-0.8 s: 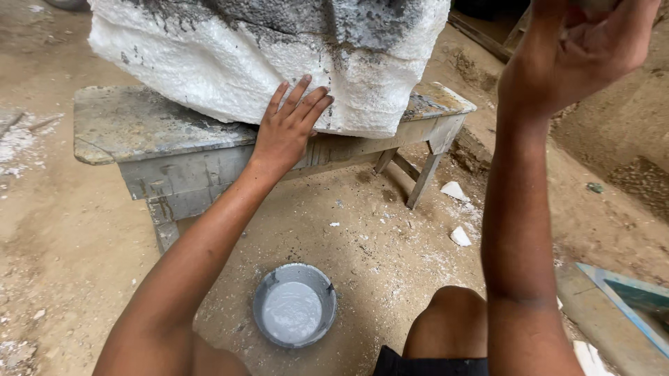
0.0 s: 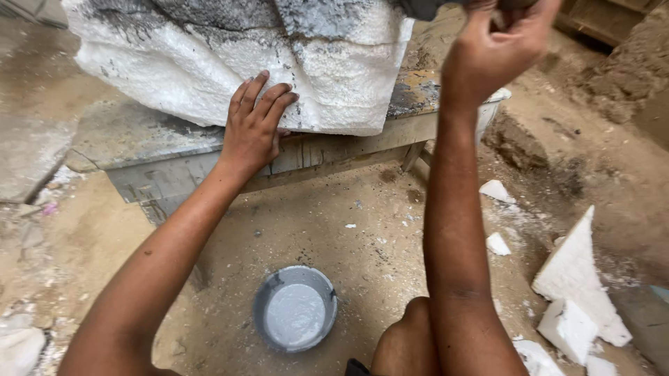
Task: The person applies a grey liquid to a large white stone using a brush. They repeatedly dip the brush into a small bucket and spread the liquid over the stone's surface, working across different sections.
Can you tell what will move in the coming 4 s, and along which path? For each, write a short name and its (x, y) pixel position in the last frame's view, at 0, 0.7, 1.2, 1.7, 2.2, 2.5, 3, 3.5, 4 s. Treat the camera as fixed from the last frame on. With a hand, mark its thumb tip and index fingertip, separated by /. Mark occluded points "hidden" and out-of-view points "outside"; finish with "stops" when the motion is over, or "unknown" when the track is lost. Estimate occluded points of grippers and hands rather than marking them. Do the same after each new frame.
large white stone partly painted grey: (251, 57) (245, 49) (271, 66) (301, 73) (287, 76) (290, 71) (290, 81) (292, 94) (282, 68)
paint brush with grey bristles: (455, 6) (443, 3) outside (499, 5) (409, 72) (408, 69) (418, 75) (464, 47) outside
left hand: (275, 123)/(292, 98) (244, 118)/(267, 96) (239, 129)/(234, 94) (128, 72)/(116, 68) (164, 60)/(142, 81) (175, 55)/(159, 57) (173, 79)/(159, 74) (257, 148)/(222, 99) (299, 131)/(358, 131)
right hand: outside outside outside/(553, 20) (516, 34)/(528, 30) (401, 54)/(408, 59) (396, 57)/(407, 61) (408, 70)/(416, 71) (564, 15)/(578, 14) (592, 28)/(632, 23)

